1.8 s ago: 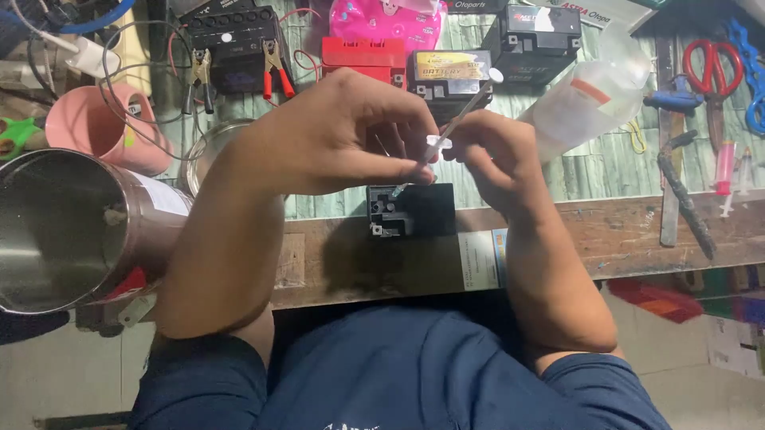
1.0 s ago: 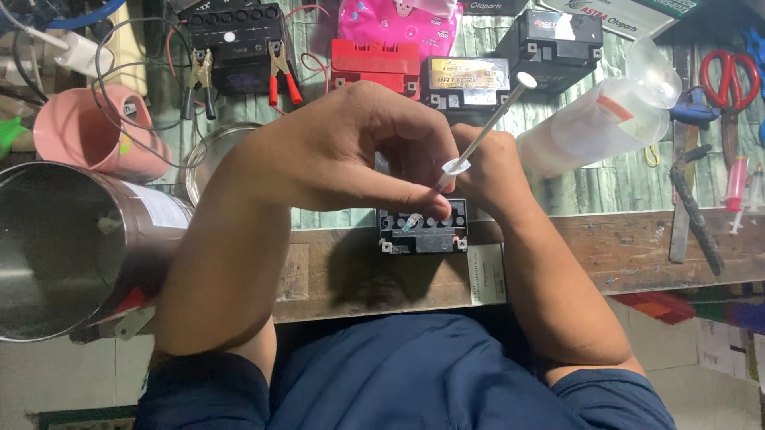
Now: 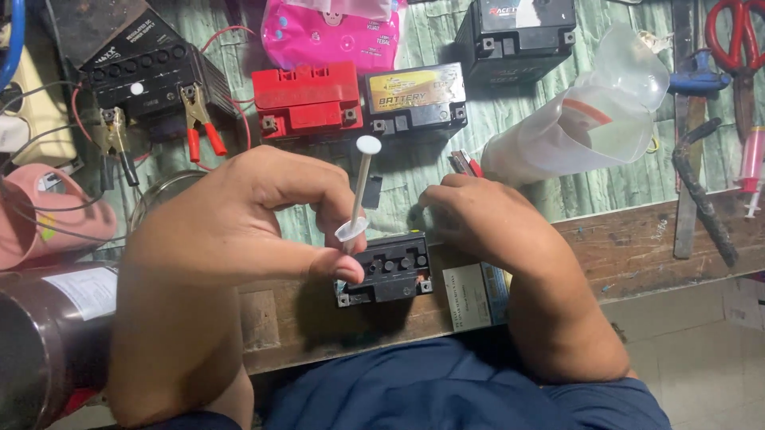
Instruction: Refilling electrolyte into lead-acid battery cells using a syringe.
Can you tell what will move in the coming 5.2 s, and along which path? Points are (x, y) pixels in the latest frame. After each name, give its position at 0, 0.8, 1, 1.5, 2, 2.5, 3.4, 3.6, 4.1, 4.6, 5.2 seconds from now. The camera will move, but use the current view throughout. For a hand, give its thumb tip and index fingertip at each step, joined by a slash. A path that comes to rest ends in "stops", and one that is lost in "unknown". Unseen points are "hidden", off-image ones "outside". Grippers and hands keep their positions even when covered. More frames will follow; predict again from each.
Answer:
clear syringe with white plunger: (351, 228) (363, 210) (367, 227) (355, 225) (317, 203) (328, 226) (330, 228) (330, 229) (331, 227) (318, 224) (284, 252)
left hand: (355, 279)/(338, 247) (364, 258)/(364, 235) (366, 270)/(369, 255) (355, 267)/(355, 256) (321, 268)/(318, 237) (327, 279)/(344, 251) (326, 283)/(341, 253) (325, 287)/(339, 253) (329, 283)/(342, 255) (317, 286)/(334, 251) (297, 326)/(302, 292)
right hand: (432, 231)/(426, 213) (425, 221)/(428, 223) (415, 217)/(433, 211) (404, 230)/(414, 215) (369, 283)/(372, 276) (364, 282)/(375, 284) (372, 276)/(370, 276) (373, 277)/(367, 280) (370, 295)/(367, 284) (371, 302)/(365, 282) (371, 290)/(367, 288)

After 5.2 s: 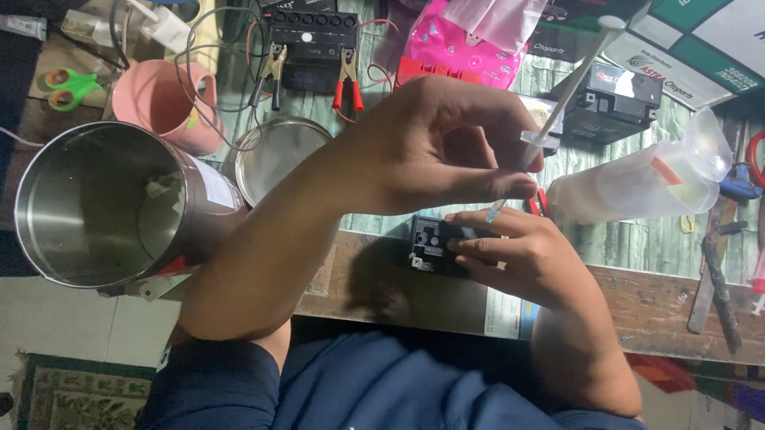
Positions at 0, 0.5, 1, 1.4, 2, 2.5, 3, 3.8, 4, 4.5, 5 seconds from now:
clear syringe with white plunger: (539, 140) (550, 150) (483, 209) (485, 203) (466, 209) (457, 213) (454, 215) (453, 218) (453, 219) (449, 218) (444, 220)
left hand: (532, 193)/(516, 183) (532, 192)/(531, 179) (483, 227)/(470, 211) (477, 221)/(464, 200) (464, 222)/(463, 196) (462, 225)/(451, 202) (461, 228)/(437, 213) (459, 229)/(443, 212) (459, 228)/(435, 219) stops
right hand: (458, 254)/(454, 252) (547, 207)/(575, 141) (478, 246)/(554, 128) (475, 232)/(528, 147) (458, 223)/(490, 158) (457, 228)/(473, 166) (458, 231)/(478, 173) (460, 248)/(472, 185) (470, 261)/(477, 195) (469, 270)/(462, 208) (475, 271)/(457, 213)

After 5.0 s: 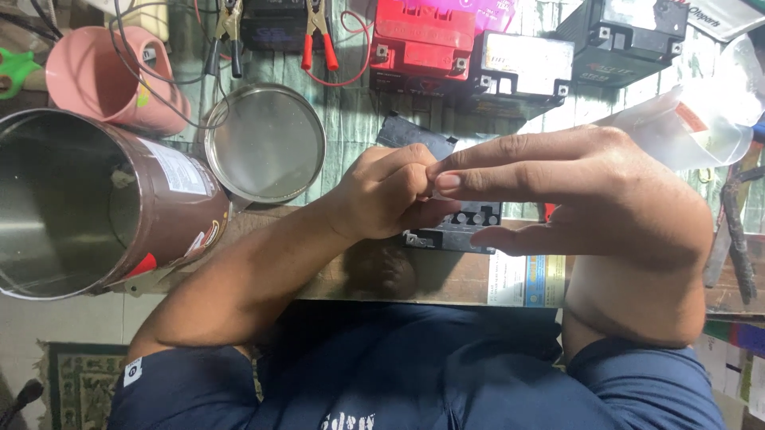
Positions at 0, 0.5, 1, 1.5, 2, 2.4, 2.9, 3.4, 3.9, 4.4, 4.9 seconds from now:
clear syringe with white plunger: (438, 193) (433, 189) hidden hidden hidden (449, 189) (661, 137) outside outside outside outside
left hand: (456, 204)/(425, 191) (455, 203)/(424, 193) (448, 202)/(418, 188) (449, 205)/(417, 192) (454, 199)/(425, 191) (471, 197)/(457, 183) (633, 154)/(654, 126) outside outside (756, 115)/outside (746, 108)/(752, 100)
right hand: (474, 251)/(450, 187) (476, 244)/(442, 194) (467, 234)/(437, 187) (471, 237)/(438, 192) (466, 218)/(443, 193) (475, 204)/(464, 182) (703, 101)/(719, 113) outside outside outside outside

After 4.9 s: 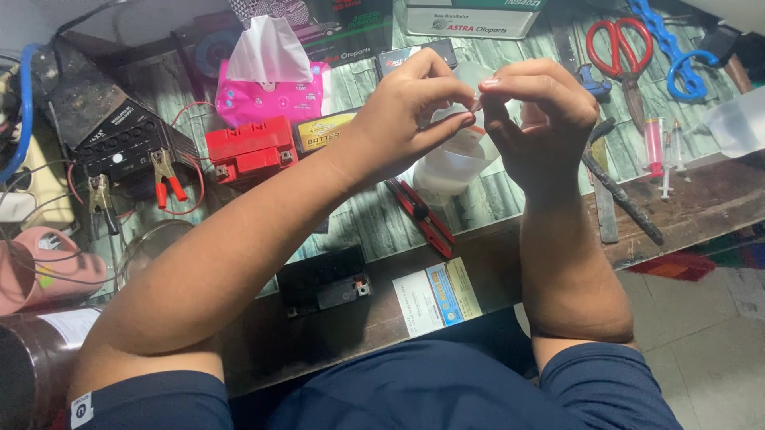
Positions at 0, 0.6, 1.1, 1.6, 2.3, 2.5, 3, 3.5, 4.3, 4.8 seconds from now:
right hand: (480, 91)/(483, 87) (471, 102)/(479, 94) (470, 109)/(480, 97) (472, 103)/(482, 94) (482, 97)/(488, 91) (482, 98)/(492, 92) (485, 96)/(497, 90) (486, 90)/(493, 89) (501, 89)/(511, 87) (507, 86)/(519, 87)

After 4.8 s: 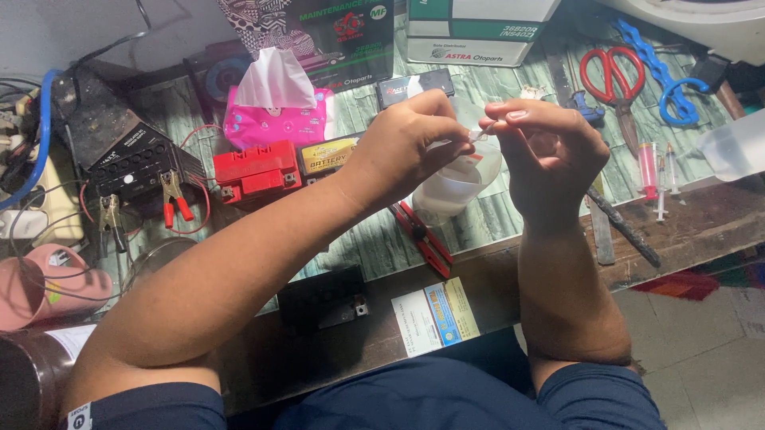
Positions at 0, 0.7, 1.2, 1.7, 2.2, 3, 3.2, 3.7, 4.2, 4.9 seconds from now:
clear syringe with white plunger: (473, 137) (473, 138) (475, 139) (475, 138) (472, 138) (474, 140) (475, 140) (475, 140) (476, 134) (421, 104)
left hand: (461, 144)/(464, 146) (459, 145)/(465, 147) (459, 145)/(466, 148) (461, 145)/(465, 148) (475, 149)/(467, 149) (477, 146)/(467, 153) (477, 151)/(466, 153) (478, 151)/(468, 150) (476, 148)/(473, 143) (428, 129)/(438, 114)
right hand: (498, 119)/(509, 120) (500, 116)/(513, 121) (500, 115)/(528, 116) (510, 111)/(530, 117) (510, 105)/(532, 114) (523, 110)/(545, 115) (524, 109)/(547, 119) (525, 112)/(551, 120) (544, 149)/(569, 89) (576, 140)/(573, 82)

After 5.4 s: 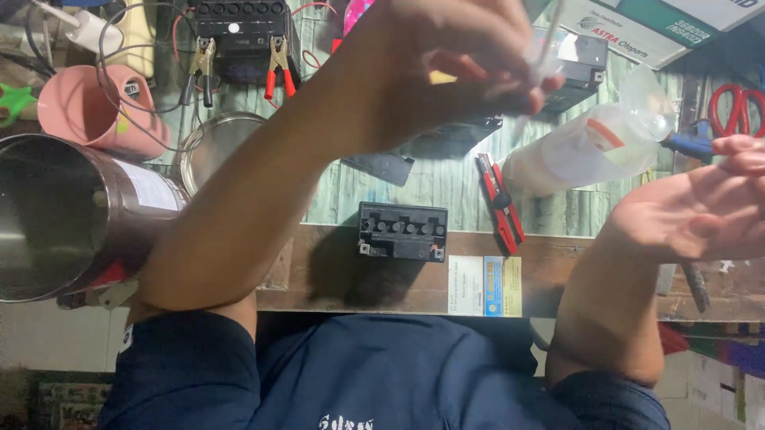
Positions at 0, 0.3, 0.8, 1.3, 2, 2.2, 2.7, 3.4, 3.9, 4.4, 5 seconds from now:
clear syringe with white plunger: (541, 66) (452, 146) (392, 167) (385, 178) (393, 188) (392, 188) (389, 190) (388, 194) stops
left hand: (532, 98)/(545, 92) (442, 180)/(453, 170) (378, 204)/(374, 193) (373, 201)/(354, 195) (365, 196)/(344, 188) (379, 204)/(356, 193) (390, 211)/(358, 196) (395, 213)/(363, 195) (384, 205)/(367, 194) (389, 211)/(376, 196) (388, 215)/(382, 195)
right hand: (721, 223)/(752, 204) (517, 191)/(591, 93) (393, 205)/(419, 71) (391, 197)/(394, 100) (381, 201)/(384, 117) (379, 197)/(377, 120) (381, 195)/(378, 124) (379, 198)/(374, 138) (378, 191)/(369, 139) (372, 193)/(365, 146) (376, 189)/(362, 149)

